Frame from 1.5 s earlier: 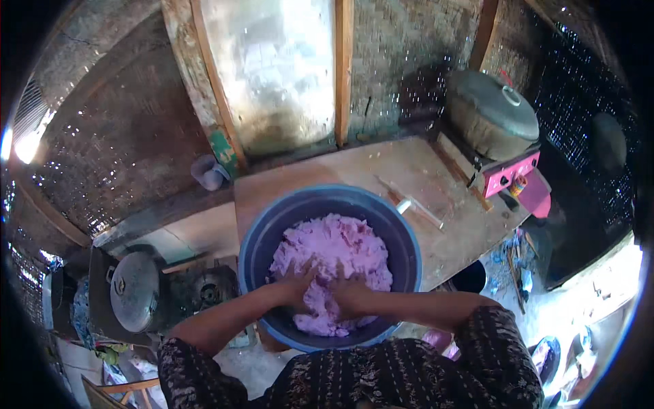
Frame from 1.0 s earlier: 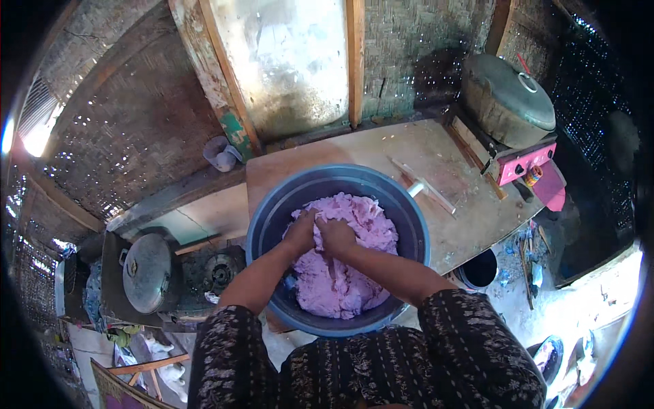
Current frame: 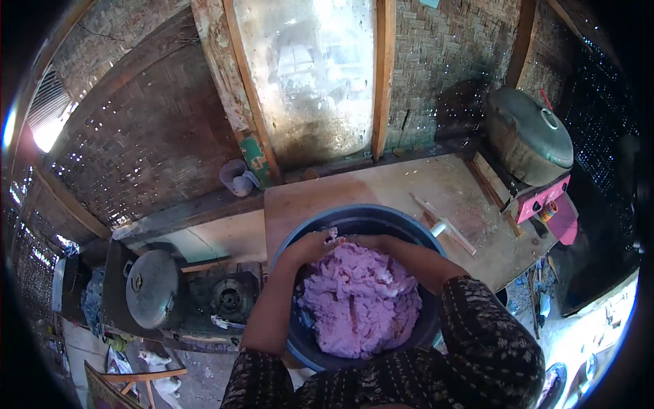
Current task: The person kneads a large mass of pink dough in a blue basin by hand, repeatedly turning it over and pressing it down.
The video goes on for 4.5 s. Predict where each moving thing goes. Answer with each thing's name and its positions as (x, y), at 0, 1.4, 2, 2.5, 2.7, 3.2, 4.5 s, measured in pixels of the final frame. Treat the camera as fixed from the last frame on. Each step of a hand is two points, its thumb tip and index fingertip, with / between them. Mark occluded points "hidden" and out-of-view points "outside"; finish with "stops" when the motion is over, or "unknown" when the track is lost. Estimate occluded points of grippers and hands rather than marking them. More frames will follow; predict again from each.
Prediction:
pink dough: (359, 298) (359, 307) (357, 299) (358, 304) (359, 305) (371, 309) (356, 288)
left hand: (339, 242)/(333, 237) (347, 263)/(347, 245) (339, 342)/(333, 288) (340, 270)/(336, 249) (347, 287)/(355, 257) (355, 329)/(356, 306) (362, 313)/(370, 260)
right hand: (343, 242)/(338, 249) (372, 261)/(368, 242) (359, 322)/(358, 289) (354, 266)/(355, 247) (355, 271)/(351, 256) (410, 294)/(402, 293) (394, 312)/(377, 277)

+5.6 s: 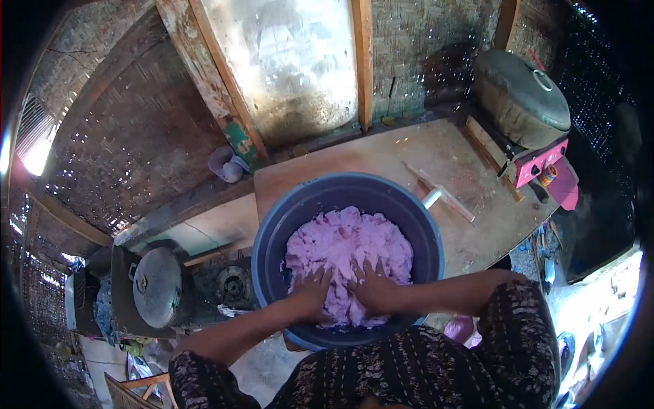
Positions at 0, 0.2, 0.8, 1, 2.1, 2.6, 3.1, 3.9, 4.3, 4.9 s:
pink dough: (348, 262) (348, 267) (344, 268) (345, 270) (347, 277) (369, 259) (333, 265) (359, 263) (359, 279) (336, 290)
left hand: (332, 323)/(329, 269) (340, 301)/(328, 251) (321, 272)/(323, 241) (320, 261)/(320, 227) (332, 262)/(315, 256) (341, 239)/(322, 226) (287, 222)/(282, 217) (405, 284)/(394, 235) (376, 261)/(361, 225) (358, 247)/(363, 224)
right hand: (366, 309)/(349, 279) (359, 291)/(345, 263) (353, 277)/(342, 249) (364, 242)/(372, 226) (367, 298)/(358, 281) (330, 213)/(321, 217) (344, 257)/(329, 244) (403, 260)/(383, 241) (377, 256)/(360, 236) (344, 237)/(342, 227)

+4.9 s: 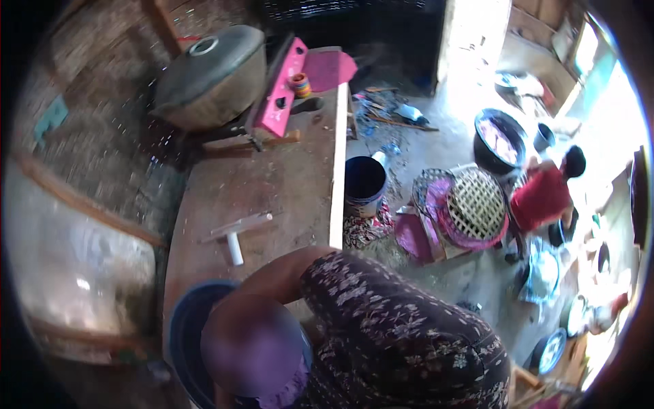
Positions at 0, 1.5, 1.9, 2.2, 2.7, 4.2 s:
pink dough: (274, 370) (248, 358) (248, 366) (267, 345) (271, 348) (278, 356)
left hand: (240, 338)/(222, 324) (231, 366)/(219, 345) (220, 366)/(203, 350) (205, 320)/(212, 322) (211, 316)/(228, 314) (258, 357)/(247, 353)
right hand: (233, 337)/(225, 332) (278, 372)/(260, 354) (230, 332)/(240, 332) (232, 303)/(252, 299) (230, 316)/(242, 315) (229, 343)/(240, 327)

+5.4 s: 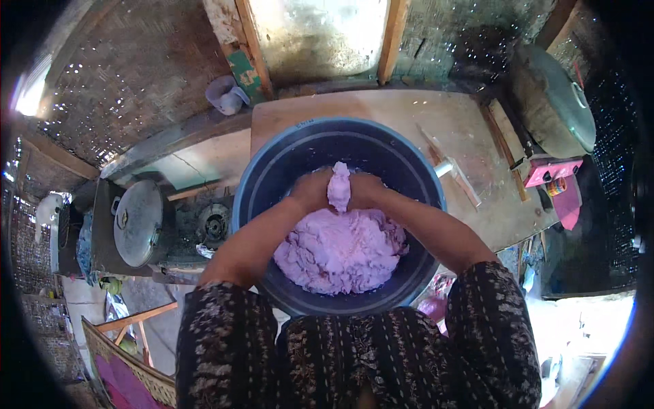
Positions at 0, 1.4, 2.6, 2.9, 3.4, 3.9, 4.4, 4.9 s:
pink dough: (340, 241) (341, 235) (336, 229) (340, 222) (338, 223) (336, 227) (338, 229) (327, 231)
left hand: (337, 209)/(340, 178) (350, 192)/(352, 173) (314, 191)/(315, 166) (323, 274)/(331, 227) (350, 262)/(363, 214) (347, 212)/(354, 191) (328, 189)/(328, 176) (318, 172)/(323, 154)
right hand: (343, 211)/(349, 188) (370, 197)/(372, 195) (334, 186)/(334, 168) (375, 273)/(362, 237) (372, 253)/(366, 213) (363, 233)/(362, 209) (331, 246)/(312, 210) (354, 215)/(344, 201)

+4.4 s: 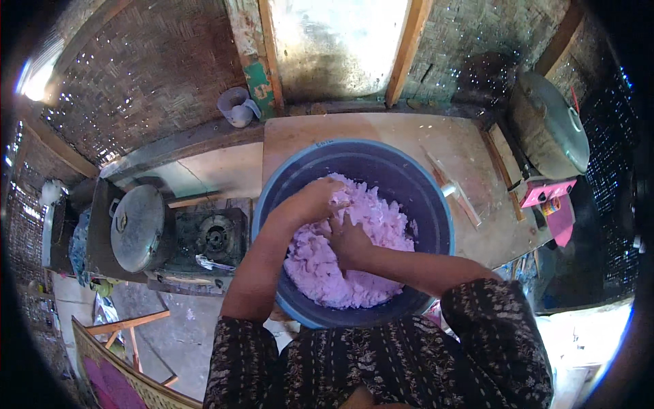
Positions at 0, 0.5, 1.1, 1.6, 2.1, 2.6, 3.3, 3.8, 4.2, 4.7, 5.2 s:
pink dough: (350, 243) (339, 245) (366, 240) (345, 254) (361, 246) (358, 245) stops
left hand: (345, 205)/(344, 193) (334, 188)/(339, 171) (357, 177)/(357, 166) (346, 201)/(338, 204) (369, 289)/(363, 229) (365, 242)/(373, 224) (316, 211)/(302, 210) (310, 218)/(300, 214) (314, 213)/(304, 208) (207, 120)/(207, 122) (185, 136)/(184, 128)
right hand: (340, 260)/(324, 225) (367, 231)/(356, 217) (347, 170)/(342, 174) (370, 293)/(352, 261) (391, 255)/(388, 246) (393, 251)/(392, 236) (394, 244)/(393, 237) (394, 254)/(390, 239) stops

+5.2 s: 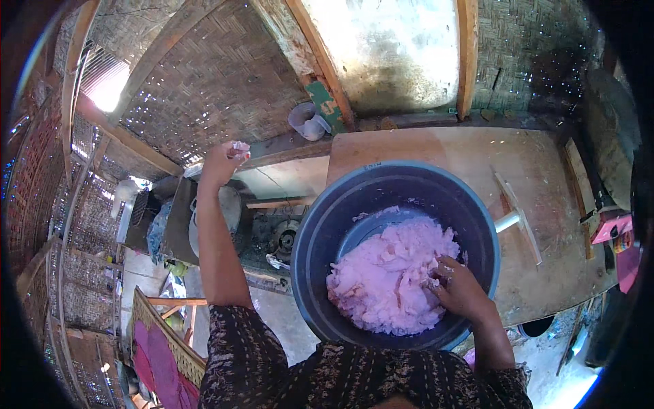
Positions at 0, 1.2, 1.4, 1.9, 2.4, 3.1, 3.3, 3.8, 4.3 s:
pink dough: (390, 276) (413, 274) (405, 275) (405, 268) (402, 272) (401, 295) (406, 290) (421, 288) (406, 273)
left hand: (244, 159)/(243, 151) (424, 236)/(432, 212) (428, 233)/(430, 211) (390, 303)/(422, 273) (415, 270)/(424, 260) (385, 228)/(394, 218) (394, 244)/(395, 227) (401, 252)/(412, 232) (382, 235)/(388, 224)
right hand: (430, 286)/(433, 272) (461, 263)/(468, 255) (459, 255)/(464, 250) (457, 266)/(461, 263) (447, 260)/(450, 251) (396, 276)/(397, 250) (398, 273)/(386, 244) (409, 272)/(399, 251) (397, 245)/(399, 237)

